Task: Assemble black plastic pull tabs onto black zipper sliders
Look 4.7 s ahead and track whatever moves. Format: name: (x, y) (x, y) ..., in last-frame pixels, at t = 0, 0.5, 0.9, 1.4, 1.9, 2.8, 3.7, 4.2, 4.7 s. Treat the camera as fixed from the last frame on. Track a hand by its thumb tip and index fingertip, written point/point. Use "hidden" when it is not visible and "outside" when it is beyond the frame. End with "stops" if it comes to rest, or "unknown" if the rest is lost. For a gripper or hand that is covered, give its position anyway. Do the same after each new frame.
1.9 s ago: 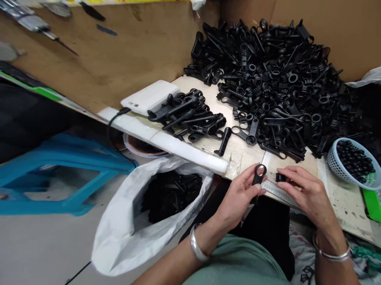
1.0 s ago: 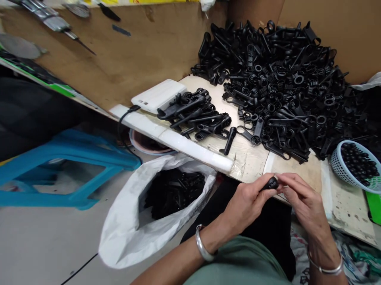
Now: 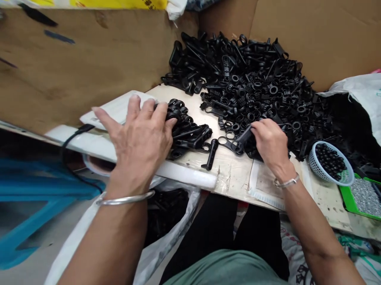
black ring-ended pull tab: (245, 138) (242, 170) (233, 176) (243, 179) (254, 183) (255, 192) (260, 194) hidden hidden
small round black slider: hidden hidden hidden (271, 178) (281, 182) (260, 185) (264, 190) hidden hidden
left hand: (177, 115)/(174, 107) (253, 174)/(252, 163) (243, 179)/(239, 167) (252, 184)/(246, 168) (260, 189)/(256, 173) (266, 209)/(271, 190) (265, 206)/(267, 187) (163, 139)/(168, 119) (186, 139)/(190, 130)
right hand: (256, 129)/(250, 129) (261, 178)/(256, 178) (249, 150)/(245, 149) (271, 182)/(265, 172) (282, 187)/(278, 186) unknown

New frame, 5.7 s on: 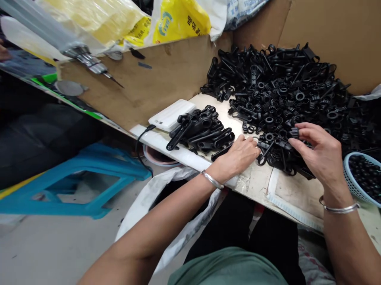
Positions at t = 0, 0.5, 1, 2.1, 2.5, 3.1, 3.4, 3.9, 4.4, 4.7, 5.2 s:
black ring-ended pull tab: hidden hidden hidden (263, 140) (308, 217) (296, 201) (297, 199) (294, 200) (298, 208) (297, 205) (302, 204)
small round black slider: (294, 133) (324, 186) hidden (319, 195) (318, 199) (316, 204) (309, 200) (300, 196) (304, 206) (302, 202) (306, 201)
left hand: (255, 152)/(255, 157) (260, 152)/(260, 154) (182, 134)/(189, 121) (259, 146)/(263, 144) (313, 224)/(308, 214) (307, 210)/(305, 194) (306, 209)/(306, 192) (301, 215)/(310, 192) (296, 213)/(311, 202) (293, 212)/(306, 201) (294, 213)/(312, 198)
right hand: (291, 138)/(292, 138) (316, 190)/(320, 181) unknown

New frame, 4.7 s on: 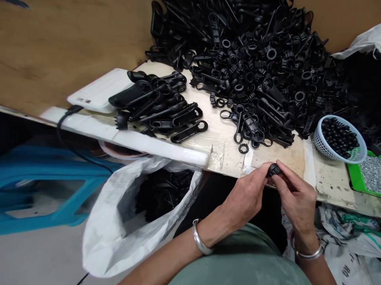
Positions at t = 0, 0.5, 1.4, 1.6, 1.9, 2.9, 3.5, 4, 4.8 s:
black ring-ended pull tab: (270, 173) (274, 171) (269, 178) (267, 180) (252, 168) hidden hidden hidden hidden
small round black slider: (274, 169) (278, 168) (274, 174) (271, 177) (254, 165) hidden hidden hidden hidden
black ring-ended pull tab: hidden hidden hidden hidden hidden hidden (264, 170) (263, 163) (242, 164)
small round black slider: (243, 148) (243, 148) (243, 148) (243, 148) (243, 148) (243, 148) (281, 160) (267, 159) (246, 161)
left hand: (265, 180)/(278, 167) (267, 180)/(282, 163) (275, 190)/(279, 168) (268, 186)/(273, 170) (243, 174)/(253, 158) (259, 128)/(265, 127) (271, 164)/(272, 159) (273, 173)/(281, 155) (242, 168)/(246, 151)
right hand: (273, 175)/(274, 162) (276, 173)/(278, 162) (270, 176)/(271, 169) (269, 180)/(266, 173) (253, 166)/(247, 162) (285, 161)/(277, 155) (279, 162)/(275, 157) (269, 164)/(266, 154) (248, 161)/(239, 158)

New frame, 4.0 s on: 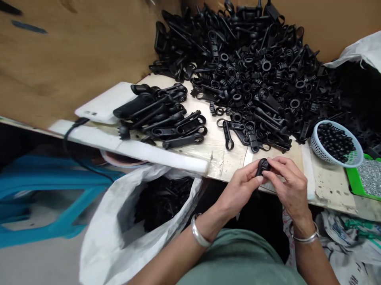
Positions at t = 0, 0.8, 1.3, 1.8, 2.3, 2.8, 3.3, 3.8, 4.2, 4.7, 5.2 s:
black ring-ended pull tab: (261, 169) (240, 170) hidden hidden hidden hidden hidden hidden hidden hidden hidden
small round black slider: (265, 165) (242, 166) hidden hidden hidden hidden hidden hidden hidden hidden hidden
black ring-ended pull tab: (227, 135) (227, 135) (234, 133) (258, 170) (239, 159) (258, 166) (249, 165) (257, 167) (254, 169) (246, 170) (248, 178)
small round black slider: hidden hidden hidden hidden (278, 146) (280, 166) (287, 162) (286, 167) (264, 167) (257, 163) (259, 174)
left hand: (271, 178)/(278, 161) (240, 174)/(244, 157) (203, 128)/(206, 111) (256, 168)/(260, 165) (249, 164)/(247, 157) (264, 171)/(260, 156) (258, 169)/(256, 155) (263, 171)/(260, 157) (267, 175)/(268, 157) (257, 176)/(266, 157) (255, 182)/(262, 163)
right hand: (267, 169)/(263, 159) (246, 167)/(238, 164) (240, 150)/(234, 149) (272, 151)/(267, 149) (276, 151)/(275, 151) (285, 164)/(282, 163) (284, 163)/(280, 156) (286, 170)/(282, 162) (267, 171)/(265, 160) (261, 170)/(258, 158) (257, 176)/(249, 174)

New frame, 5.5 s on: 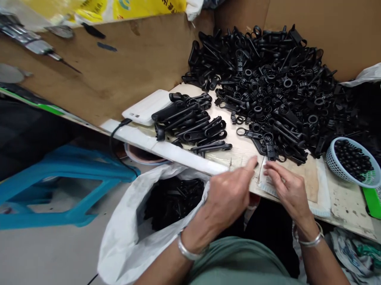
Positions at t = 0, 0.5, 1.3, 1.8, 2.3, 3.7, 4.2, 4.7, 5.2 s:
black ring-ended pull tab: (270, 147) (270, 147) (252, 168) (255, 167) (256, 171) (258, 177) hidden hidden hidden
small round black slider: hidden hidden hidden (283, 155) (282, 165) (261, 173) hidden hidden hidden
black ring-ended pull tab: hidden hidden (268, 152) (268, 152) (268, 152) (268, 152) (267, 148) (271, 167) (249, 171)
left hand: (247, 174)/(255, 157) (205, 134)/(209, 116) (260, 165)/(257, 155) (267, 175)/(257, 149) (261, 168)/(266, 160) (258, 180)/(265, 171) (208, 145)/(219, 135) (206, 134)/(213, 121) (254, 174)/(261, 168)
right hand: (269, 171)/(263, 165) (273, 155)/(275, 148) (270, 142)/(268, 140) (282, 165)/(281, 162) (279, 170)/(279, 160) (259, 178)/(255, 170) (272, 159)/(267, 149) (277, 172)/(271, 160) (259, 181)/(246, 170)

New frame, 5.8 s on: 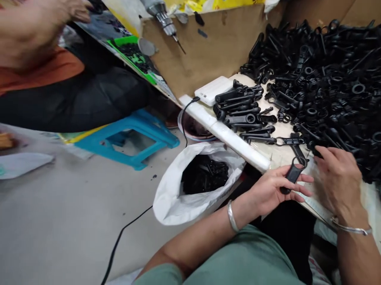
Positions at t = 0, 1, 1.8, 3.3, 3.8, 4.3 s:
black ring-ended pull tab: (292, 175) (302, 178) (303, 173) hidden hidden hidden
small round black slider: (316, 151) (308, 173) (305, 171) hidden hidden hidden
black ring-ended pull tab: (290, 141) (290, 141) (290, 141) (306, 174) (297, 177) (299, 178)
small round black slider: hidden hidden hidden (320, 161) (319, 181) (307, 172)
left hand: (302, 188)/(307, 171) (306, 191)/(315, 168) (301, 178)/(305, 165) (302, 187)/(312, 166) (309, 193)/(311, 171) (311, 192)/(320, 171)
right hand: (319, 159)/(313, 149) (308, 180)/(307, 168) (302, 171)/(292, 173) (327, 170)/(317, 162) (319, 183)/(315, 177) (308, 179)/(306, 167)

